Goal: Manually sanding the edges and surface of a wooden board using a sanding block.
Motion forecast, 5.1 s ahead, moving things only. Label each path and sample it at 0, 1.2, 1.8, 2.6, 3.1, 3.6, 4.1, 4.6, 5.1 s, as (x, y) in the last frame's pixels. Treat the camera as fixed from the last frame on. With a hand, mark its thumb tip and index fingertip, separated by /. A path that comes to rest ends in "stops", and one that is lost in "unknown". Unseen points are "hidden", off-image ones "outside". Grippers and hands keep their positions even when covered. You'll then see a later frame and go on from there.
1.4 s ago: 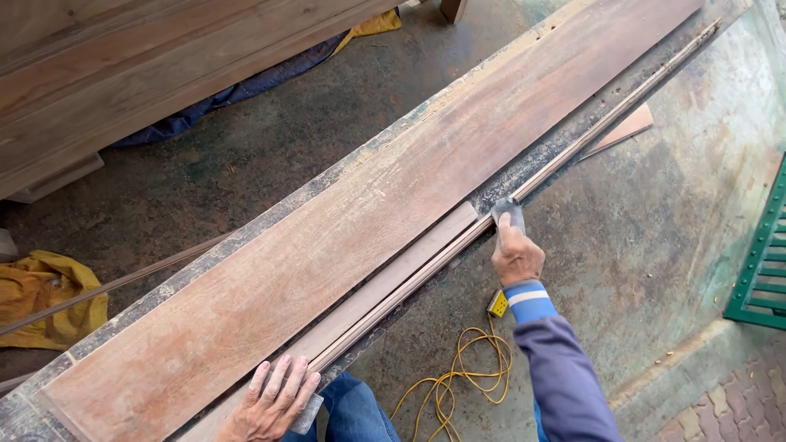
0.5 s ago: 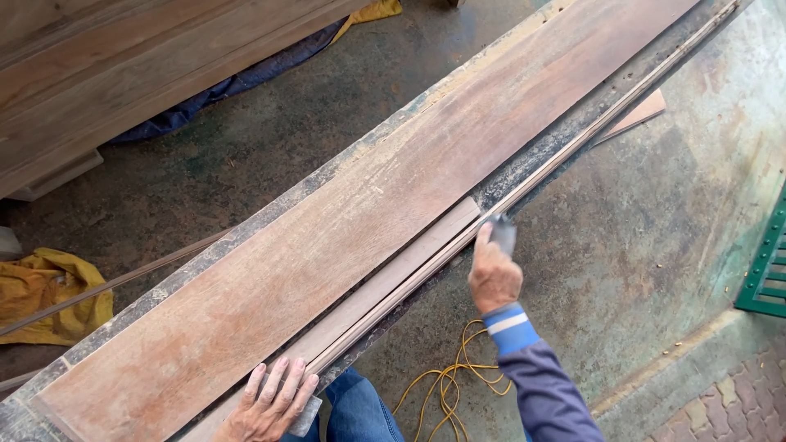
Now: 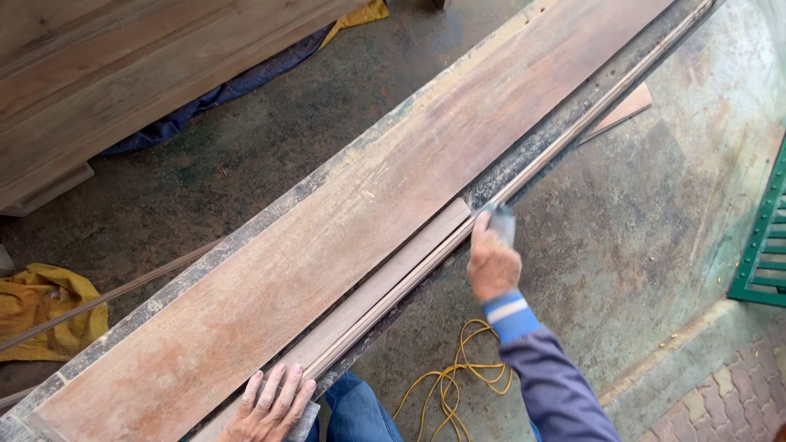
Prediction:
grey sandpaper block: (500, 225) (487, 241) (489, 234) (483, 248) (468, 256) (495, 228) (490, 236) (462, 254) (453, 268)
right hand: (487, 236)/(489, 214) (470, 235)/(477, 218) (470, 235)/(479, 216) (463, 251)/(475, 230) (449, 261)/(456, 240) (467, 236)/(474, 223) (457, 247)/(463, 245) (435, 261)/(447, 241) (440, 262)/(444, 246)

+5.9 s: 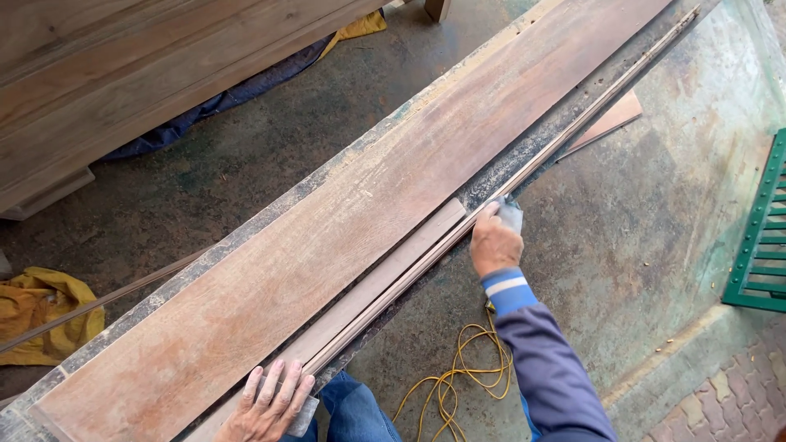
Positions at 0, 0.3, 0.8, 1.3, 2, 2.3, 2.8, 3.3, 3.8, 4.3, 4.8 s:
grey sandpaper block: (508, 215) (511, 212) (537, 209) (500, 213) (493, 228) (492, 226) (424, 291) (384, 332) (403, 310) (399, 312) (361, 355)
right hand: (477, 228)/(484, 209) (478, 225)/(488, 205) (513, 223)/(524, 202) (482, 225)/(486, 208) (473, 229)/(479, 212) (464, 231)/(474, 216) (406, 291)/(417, 271) (375, 332)/(379, 308) (382, 324)/(386, 298) (373, 340)/(372, 311) (355, 368)/(354, 335)

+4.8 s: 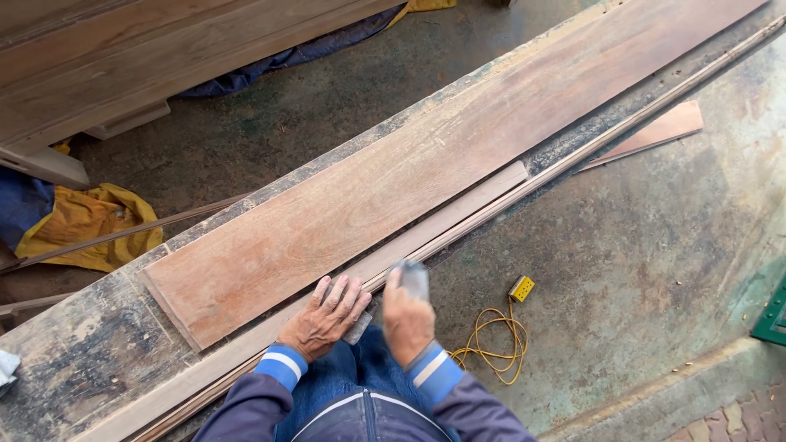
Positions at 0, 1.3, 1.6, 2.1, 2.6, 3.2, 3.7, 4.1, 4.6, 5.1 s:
grey sandpaper block: (413, 280) (421, 258) (405, 268) (421, 257) (392, 278) (458, 239) (539, 194) (586, 168) (608, 155) (587, 170)
left hand: (348, 318)/(368, 291) (335, 314)/(352, 284) (335, 313)/(352, 284) (336, 314)/(353, 285) (337, 314)/(353, 285) (340, 314)/(359, 284) (340, 312)/(351, 295) (332, 323)/(339, 307) (330, 329)/(338, 316) (328, 330)/(334, 318)
right hand: (405, 292)/(410, 261) (395, 270)/(399, 247) (384, 282)/(383, 258) (399, 269)/(405, 248) (383, 280)/(390, 256) (440, 250)/(444, 224) (524, 199)/(531, 176) (566, 172)/(571, 158) (582, 166)/(593, 148) (568, 176)/(580, 154)

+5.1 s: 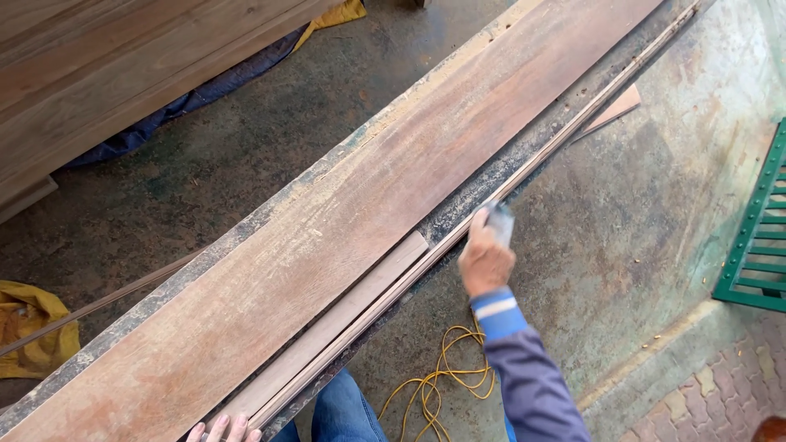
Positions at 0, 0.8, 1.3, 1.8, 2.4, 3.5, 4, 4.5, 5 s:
grey sandpaper block: (499, 223) (509, 215) (485, 240) (496, 233) (504, 221) (514, 207) (513, 211) (511, 227) (501, 222)
right hand: (481, 232)/(489, 207) (489, 223)/(500, 200) (468, 247)/(477, 226) (477, 241)/(485, 216) (480, 225)/(491, 206) (489, 215)/(498, 198) (490, 214)/(500, 197) (493, 237)/(503, 210) (485, 231)/(487, 212)

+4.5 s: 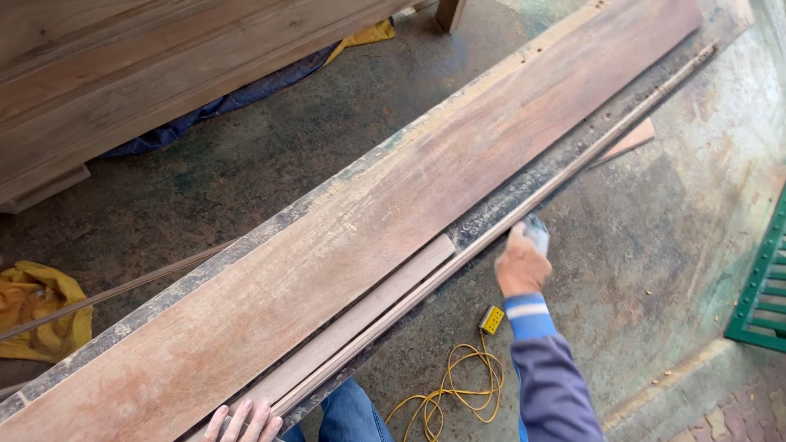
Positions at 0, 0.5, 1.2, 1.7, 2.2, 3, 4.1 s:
grey sandpaper block: (534, 235) (525, 228) (527, 228) (516, 246) (548, 218) (523, 226) (499, 250)
right hand: (516, 244)/(527, 218) (509, 237)/(512, 219) (508, 230)/(515, 216) (504, 248)/(506, 229) (530, 230)/(535, 207) (505, 237)/(507, 217) (476, 258)/(482, 239)

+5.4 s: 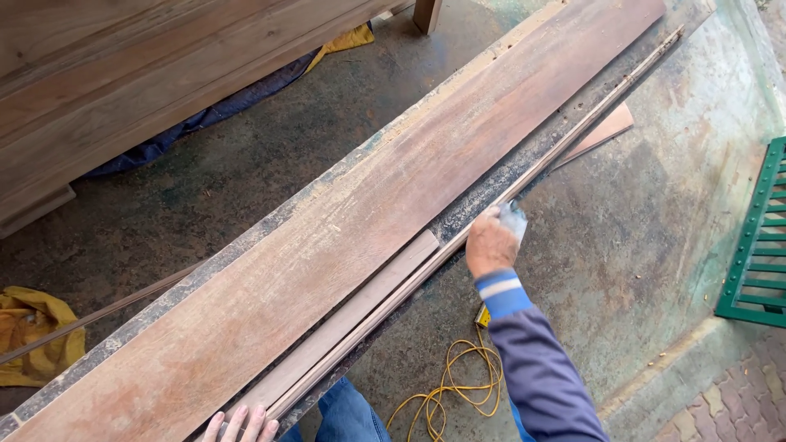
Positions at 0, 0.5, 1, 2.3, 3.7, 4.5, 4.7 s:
grey sandpaper block: (512, 221) (507, 227) (458, 272) (306, 391) outside outside (309, 397)
left hand: (267, 435)/(271, 417) (272, 431)/(274, 418) (264, 441)/(272, 420) outside/(260, 418) outside outside outside
right hand: (489, 222)/(496, 211) (494, 234)/(493, 233) (442, 282)/(444, 260) (310, 400)/(300, 375) outside outside (298, 412)/(290, 390)

